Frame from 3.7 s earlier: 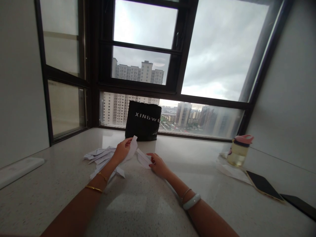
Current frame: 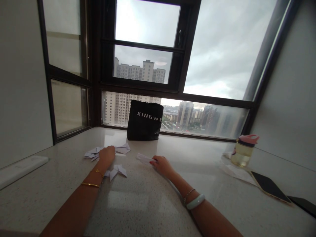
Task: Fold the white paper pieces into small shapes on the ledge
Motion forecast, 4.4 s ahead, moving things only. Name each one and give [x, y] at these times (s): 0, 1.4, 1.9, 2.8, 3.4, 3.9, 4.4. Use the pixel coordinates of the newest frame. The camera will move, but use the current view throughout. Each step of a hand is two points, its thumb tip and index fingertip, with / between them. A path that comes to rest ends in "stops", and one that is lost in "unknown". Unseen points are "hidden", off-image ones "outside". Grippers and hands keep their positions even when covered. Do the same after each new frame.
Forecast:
folded white paper boat stack: [145, 159] [146, 157] [148, 157] [150, 158] [152, 153] [150, 163] [149, 162]
folded white paper boat: hidden [125, 149] [133, 161] [143, 148] [151, 159] hidden hidden
left hand: [116, 150]/[116, 151] [123, 146]/[126, 143] [126, 162]/[136, 157] [143, 149]/[143, 149] [147, 160]/[153, 160] [142, 163]/[150, 162] [146, 162]/[145, 161]
right hand: [151, 162]/[152, 163] [153, 160]/[153, 162] [154, 160]/[154, 162] [155, 158]/[154, 161] [154, 155]/[153, 160] [150, 164]/[152, 166] [149, 165]/[149, 161]

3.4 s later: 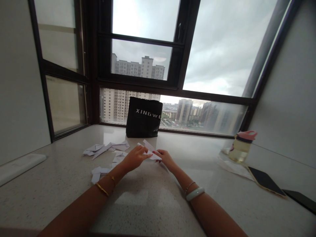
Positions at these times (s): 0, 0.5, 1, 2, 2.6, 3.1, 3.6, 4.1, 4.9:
folded white paper boat stack: [151, 150] [150, 160] [148, 159] [148, 159] [149, 160] [150, 159] [148, 160] [147, 160] [143, 157]
left hand: [146, 156]/[152, 156] [142, 160]/[150, 159] [146, 158]/[145, 157] [145, 160]/[144, 156] [144, 161]/[143, 158] [146, 159]/[145, 159] [145, 157]/[144, 155] [146, 159]/[143, 161] [102, 150]/[104, 151]
right hand: [153, 152]/[153, 157] [150, 161]/[151, 162] [149, 161]/[148, 157] [151, 155]/[148, 158] [151, 155]/[149, 158] [152, 153]/[151, 158] [147, 161]/[148, 160] [149, 160]/[147, 156] [151, 157]/[149, 157]

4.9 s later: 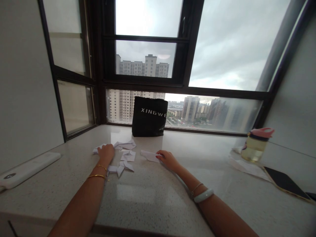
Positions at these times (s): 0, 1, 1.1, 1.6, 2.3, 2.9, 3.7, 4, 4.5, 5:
folded white paper boat stack: [150, 156] [151, 157] [151, 158] [153, 158] [153, 157] [171, 150] [175, 149] stops
folded white paper triangle: [103, 149] [131, 150] [132, 140] [144, 139] [147, 139] [140, 141] [153, 147] [156, 150] [155, 157] [152, 159]
left hand: [110, 149]/[112, 150] [130, 147]/[131, 148] [131, 142]/[132, 141] [144, 142]/[145, 141] [145, 141]/[147, 143] [138, 144]/[140, 141] [147, 153]/[148, 143] [132, 144]/[135, 138] [133, 149]/[137, 149] [135, 153]/[138, 148]
right hand: [157, 156]/[155, 156] [158, 156]/[156, 156] [158, 156]/[156, 157] [158, 157]/[156, 158] [159, 157]/[156, 157] [177, 149]/[176, 149] [154, 148]/[153, 148] [158, 149]/[159, 154] [158, 156]/[164, 159] [156, 158]/[162, 162]

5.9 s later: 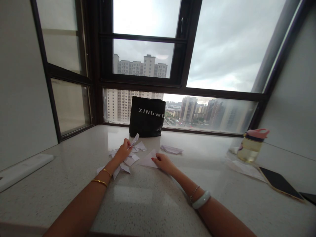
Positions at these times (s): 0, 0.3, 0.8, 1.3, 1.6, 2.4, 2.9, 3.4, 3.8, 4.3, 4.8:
folded white paper triangle: [149, 160] [149, 160] [148, 160] [153, 153] [153, 154] [155, 156] [154, 158] [154, 158] [156, 150] [154, 149] [154, 146]
folded white paper triangle: [140, 147] [140, 147] [140, 147] [140, 147] [140, 147] [140, 147] [140, 147] [143, 146] [143, 140] [150, 151] [146, 139]
small folded white paper piece: [135, 140] [131, 137] [140, 144] hidden hidden hidden hidden hidden hidden hidden hidden
left hand: [132, 147]/[130, 146] [130, 145]/[128, 145] [135, 151]/[139, 147] [142, 159]/[149, 153] [147, 160]/[150, 152] [132, 148]/[135, 146] [140, 151]/[140, 147] [140, 148]/[140, 148] [136, 144]/[135, 141] [151, 155]/[147, 148] [146, 148]/[141, 144]
right hand: [153, 159]/[158, 163] [153, 160]/[158, 163] [151, 160]/[153, 162] [156, 153]/[161, 158] [156, 154]/[160, 157] [159, 156]/[164, 158] [158, 158]/[163, 159] [157, 159]/[162, 159] [159, 148]/[158, 151] [158, 148]/[156, 147] [159, 147]/[158, 147]

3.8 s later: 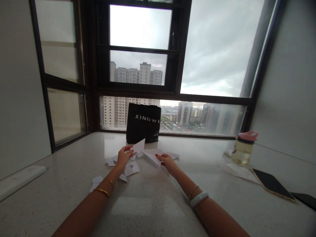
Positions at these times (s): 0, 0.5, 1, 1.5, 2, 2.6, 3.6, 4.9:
folded white paper triangle: [153, 157] [150, 154] [150, 153] [152, 156] [151, 163] [151, 160] stops
folded white paper triangle: [139, 147] [146, 158] [142, 146] [149, 148] hidden hidden hidden hidden
left hand: [133, 151]/[132, 148] [148, 162]/[144, 155] [143, 155]/[138, 150] [147, 159]/[142, 156] [142, 160]/[143, 154] [143, 156]/[144, 152] [143, 155]/[145, 152] [146, 158]/[148, 155]
right hand: [156, 155]/[155, 157] [154, 155]/[153, 153] [156, 153]/[154, 154] [157, 155]/[156, 156] [154, 161]/[154, 161] [155, 157]/[157, 160] stops

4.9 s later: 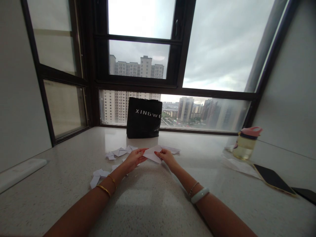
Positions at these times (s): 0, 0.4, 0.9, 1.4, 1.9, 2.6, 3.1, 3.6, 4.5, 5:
folded white paper triangle: [153, 154] [153, 154] [153, 155] [173, 160] [172, 158] [175, 158] stops
folded white paper square: [120, 152] [120, 152] [120, 152] [120, 152] [120, 152] [122, 146] [149, 150] [149, 154] stops
folded white paper square with markings: [132, 163] [132, 163] [132, 163] [132, 163] [132, 163] [132, 163] [132, 163] [132, 160] [143, 158] hidden
left hand: [146, 152]/[148, 150] [145, 152]/[147, 150] [146, 153]/[148, 151] [134, 147]/[136, 143] [119, 149]/[122, 144] [122, 146]/[122, 151] [141, 147]/[143, 151] [135, 159]/[130, 157] [144, 148]/[148, 151] [147, 150]/[149, 152]
right hand: [155, 153]/[159, 156] [154, 153]/[157, 151] [154, 154]/[156, 158] [176, 162]/[182, 162] [177, 160]/[180, 155] [171, 148]/[169, 143] [151, 153]/[151, 154] [152, 154]/[156, 158] [148, 156]/[150, 161] [149, 155]/[151, 154]

